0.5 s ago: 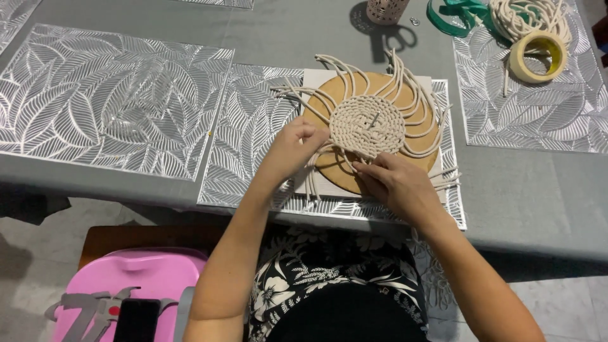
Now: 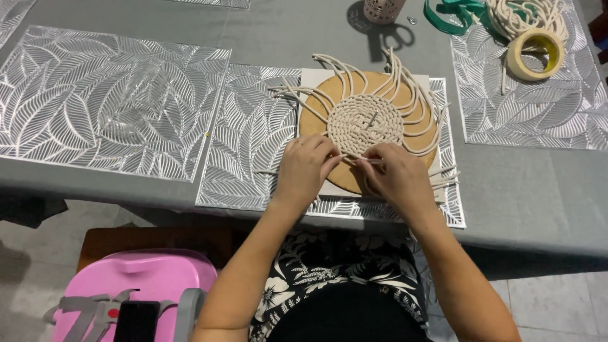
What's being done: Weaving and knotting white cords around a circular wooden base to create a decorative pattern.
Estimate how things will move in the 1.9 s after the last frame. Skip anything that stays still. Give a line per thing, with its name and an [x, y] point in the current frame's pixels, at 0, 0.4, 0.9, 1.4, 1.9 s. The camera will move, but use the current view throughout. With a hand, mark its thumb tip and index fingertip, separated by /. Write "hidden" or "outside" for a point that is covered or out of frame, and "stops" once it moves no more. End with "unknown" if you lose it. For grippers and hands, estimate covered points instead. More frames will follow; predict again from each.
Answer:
white macramé cord: [336, 158] [331, 157] [332, 158] [371, 164] [353, 145]
white macramé cord: [368, 162] [368, 163] [361, 165] [369, 177] [366, 174]
left hand: [342, 159]/[336, 156] [338, 159]/[332, 155] [342, 157]/[335, 153] [374, 158]/[364, 160] [355, 142]/[356, 137]
right hand: [360, 163]/[368, 158] [362, 169]/[359, 162] [368, 180]/[375, 174] [376, 184]/[373, 175] [373, 179]/[372, 175]

